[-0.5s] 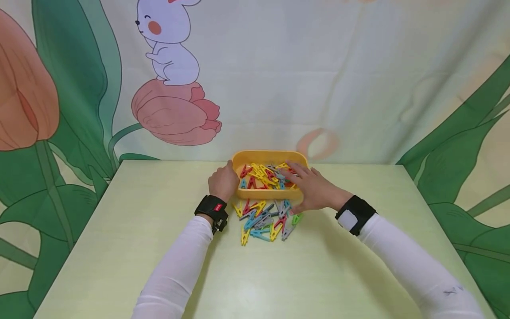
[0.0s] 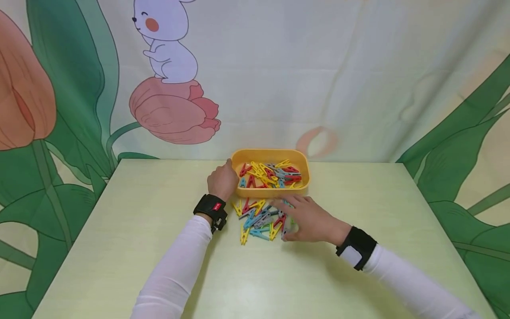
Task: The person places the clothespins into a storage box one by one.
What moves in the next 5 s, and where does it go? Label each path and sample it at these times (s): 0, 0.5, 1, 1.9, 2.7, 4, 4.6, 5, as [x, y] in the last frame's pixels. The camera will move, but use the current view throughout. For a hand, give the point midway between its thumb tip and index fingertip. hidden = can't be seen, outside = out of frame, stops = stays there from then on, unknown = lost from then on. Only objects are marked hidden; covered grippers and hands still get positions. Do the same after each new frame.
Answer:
gray clothespin: [286, 229] [286, 229] [286, 229] [286, 229] [286, 229] [285, 216] [262, 170] [255, 180]
right hand: [269, 214] [267, 228] [266, 226] [266, 165] [277, 201] [276, 211] [256, 170] [264, 173]

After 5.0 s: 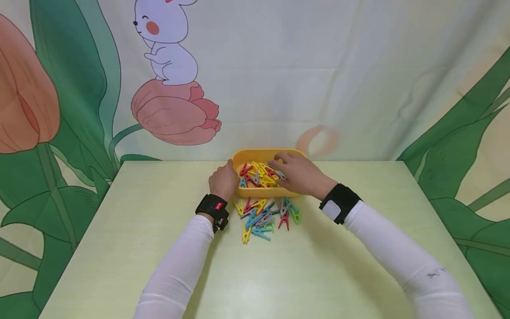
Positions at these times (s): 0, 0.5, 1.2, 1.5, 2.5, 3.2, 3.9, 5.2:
green clothespin: [295, 216] [295, 216] [293, 218] [294, 220] [282, 182] stops
gray clothespin: [265, 221] [265, 221] [265, 221] [265, 221] [265, 221] [265, 221] [266, 219] [266, 182]
right hand: [264, 173] [284, 203] [287, 212] [288, 214] [280, 171] [258, 212] [262, 213] [289, 161]

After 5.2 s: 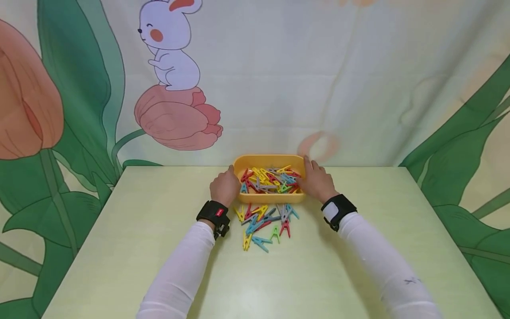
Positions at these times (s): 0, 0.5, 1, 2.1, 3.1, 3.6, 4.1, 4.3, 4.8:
yellow clothespin: [247, 242] [247, 242] [247, 242] [248, 236] [259, 173] hidden hidden hidden hidden
blue clothespin: [261, 242] [261, 242] [261, 242] [261, 242] [261, 242] [261, 242] [261, 242] [263, 244] [269, 249]
left hand: [231, 170] [231, 170] [230, 168] [245, 227] [256, 168] [264, 170] [267, 212] [267, 233] [266, 241]

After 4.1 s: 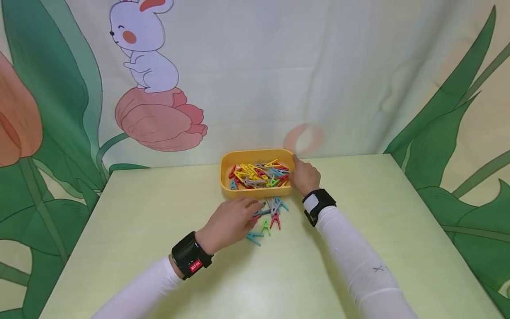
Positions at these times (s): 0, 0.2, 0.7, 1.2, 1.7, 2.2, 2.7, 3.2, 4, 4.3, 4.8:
blue clothespin: [253, 237] [255, 239] [260, 244] [249, 185] [252, 170] [251, 174] [250, 177] [250, 177] hidden hidden hidden
blue clothespin: [241, 227] [241, 227] [241, 227] [241, 227] [241, 227] [241, 227] [245, 229] [248, 231] [246, 176] [243, 178] hidden
left hand: [255, 208] [257, 229] [255, 236] [248, 185] [252, 165] [261, 174] [253, 218] [246, 222] [242, 174] [242, 170] [244, 178]

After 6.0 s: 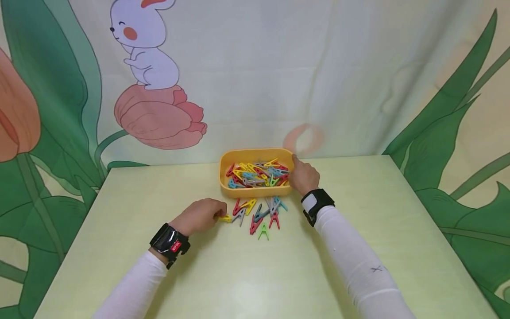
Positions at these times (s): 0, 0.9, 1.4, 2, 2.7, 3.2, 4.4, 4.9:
yellow clothespin: [226, 218] [239, 168] hidden hidden hidden hidden hidden hidden
left hand: [221, 210] [241, 168] [260, 208] [261, 231] [260, 228] [260, 224] [252, 162] [258, 199]

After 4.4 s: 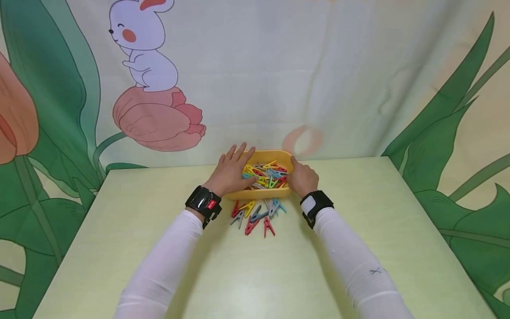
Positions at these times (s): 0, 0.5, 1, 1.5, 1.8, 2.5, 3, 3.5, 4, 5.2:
red clothespin: [251, 227] [251, 227] [255, 225] [250, 190] [246, 168] hidden hidden hidden hidden hidden
gray clothespin: [238, 219] [238, 219] [238, 219] [238, 219] [238, 219] [238, 219] [238, 219] [238, 220] [244, 177] hidden
left hand: [251, 164] [257, 201] [250, 219] [246, 189] [242, 170] [245, 164] [240, 208] [239, 223] [245, 178] [221, 169]

